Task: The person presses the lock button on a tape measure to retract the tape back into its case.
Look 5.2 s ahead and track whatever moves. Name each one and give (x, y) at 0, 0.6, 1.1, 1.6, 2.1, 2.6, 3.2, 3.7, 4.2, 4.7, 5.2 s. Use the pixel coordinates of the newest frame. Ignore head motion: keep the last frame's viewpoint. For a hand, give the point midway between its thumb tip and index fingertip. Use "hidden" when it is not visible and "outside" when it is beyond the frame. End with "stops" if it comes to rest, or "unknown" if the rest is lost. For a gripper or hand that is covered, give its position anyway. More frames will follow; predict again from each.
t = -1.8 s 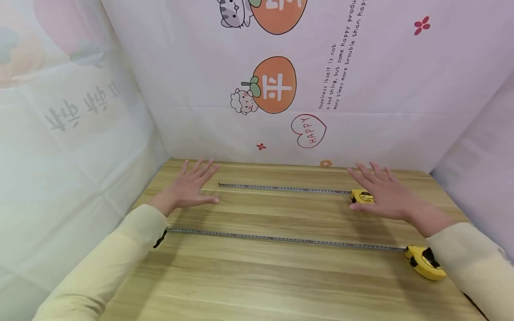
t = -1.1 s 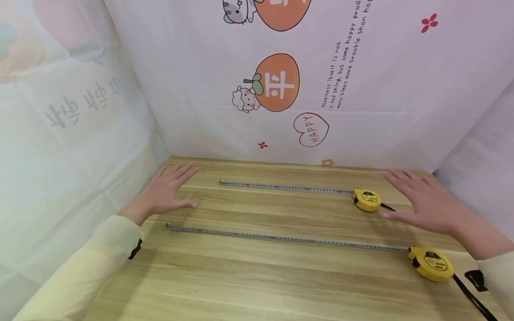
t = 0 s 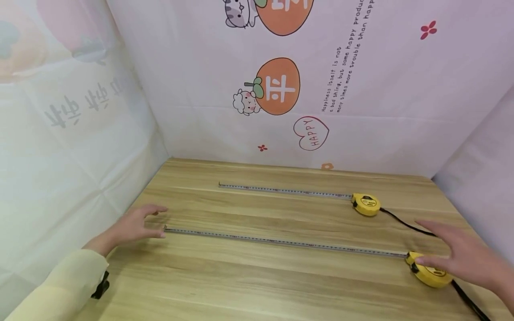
large yellow tape measure: (429, 270) (429, 270) (429, 270) (429, 270) (424, 267) (422, 266) (423, 259) (427, 248) (428, 231) (428, 219) (431, 213)
left hand: (172, 221) (173, 229) (173, 229) (175, 230) (173, 229) (172, 229) (173, 228) (173, 222) (171, 210) (167, 198) (167, 187)
right hand: (421, 237) (413, 261) (412, 267) (415, 269) (416, 269) (416, 267) (419, 261) (425, 249) (424, 229) (423, 217) (429, 212)

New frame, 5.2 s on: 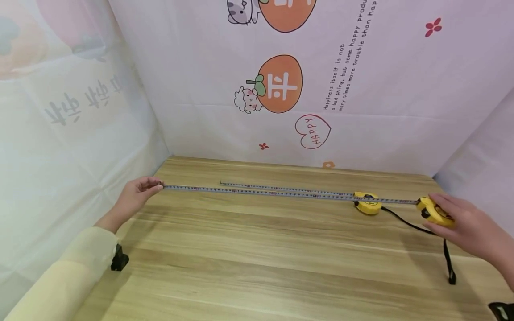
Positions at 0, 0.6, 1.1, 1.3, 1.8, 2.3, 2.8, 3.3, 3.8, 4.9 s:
right hand: (432, 212) (432, 209) (432, 217) (431, 220) (432, 229) (432, 214) (432, 216) (433, 215) (433, 212) (436, 207)

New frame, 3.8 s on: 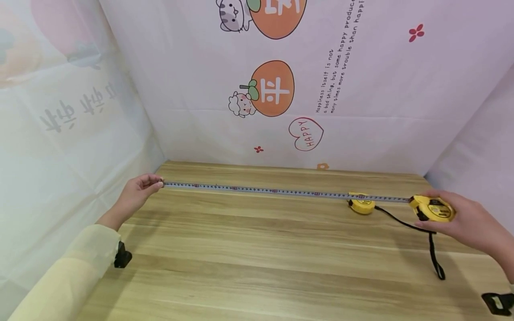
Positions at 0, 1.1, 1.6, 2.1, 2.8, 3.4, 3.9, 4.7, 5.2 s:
large yellow tape measure: (431, 210) (429, 206) (429, 207) (427, 207) (422, 206) (419, 203) (415, 201) (412, 201) (410, 201)
left hand: (168, 182) (170, 181) (171, 182) (171, 181) (174, 181) (179, 181) (183, 181) (189, 181) (188, 180)
right hand: (423, 209) (425, 204) (425, 206) (426, 204) (425, 206) (422, 203) (419, 201) (415, 201) (413, 202)

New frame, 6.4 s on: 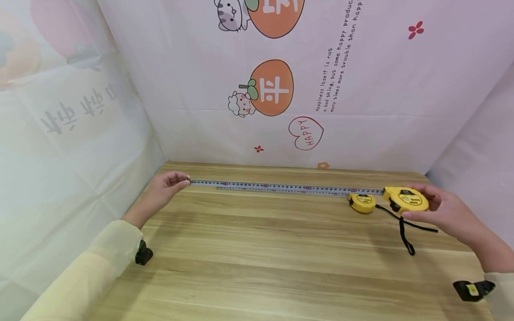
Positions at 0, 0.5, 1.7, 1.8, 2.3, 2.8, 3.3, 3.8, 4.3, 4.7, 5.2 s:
large yellow tape measure: (406, 200) (404, 200) (403, 199) (403, 199) (400, 201) (399, 200) (397, 200) (396, 201) (395, 201) (394, 202) (391, 201)
left hand: (195, 181) (197, 181) (199, 182) (200, 182) (200, 182) (203, 182) (205, 182) (206, 183) stops
right hand: (408, 201) (407, 202) (406, 201) (405, 201) (403, 202) (402, 202) (400, 202) (398, 203) (397, 203) stops

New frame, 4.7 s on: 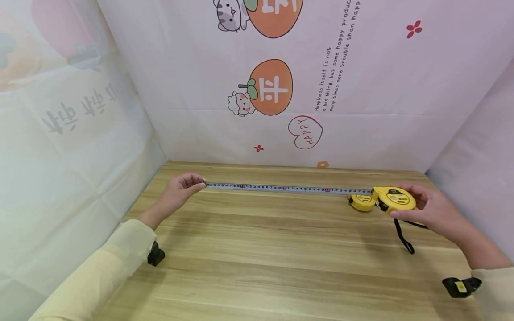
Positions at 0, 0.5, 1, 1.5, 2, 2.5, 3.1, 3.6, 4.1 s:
large yellow tape measure: (394, 200) (391, 199) (390, 201) (388, 201) (387, 201) (386, 202) (384, 202) (383, 204) (380, 204)
left hand: (210, 184) (211, 185) (212, 186) (214, 186) (215, 187) (217, 186) (218, 187) stops
right hand: (396, 201) (394, 200) (391, 201) (390, 202) (392, 202) (390, 202) (388, 202) (387, 204) (384, 204)

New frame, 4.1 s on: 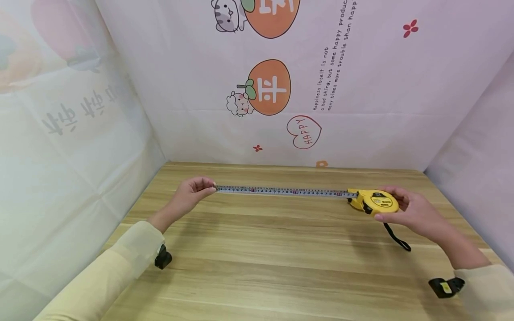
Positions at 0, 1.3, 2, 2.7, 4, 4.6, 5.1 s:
large yellow tape measure: (378, 202) (374, 202) (371, 203) (368, 203) (364, 204) (362, 205) (360, 205)
right hand: (382, 203) (378, 202) (375, 204) (372, 204) (366, 204) stops

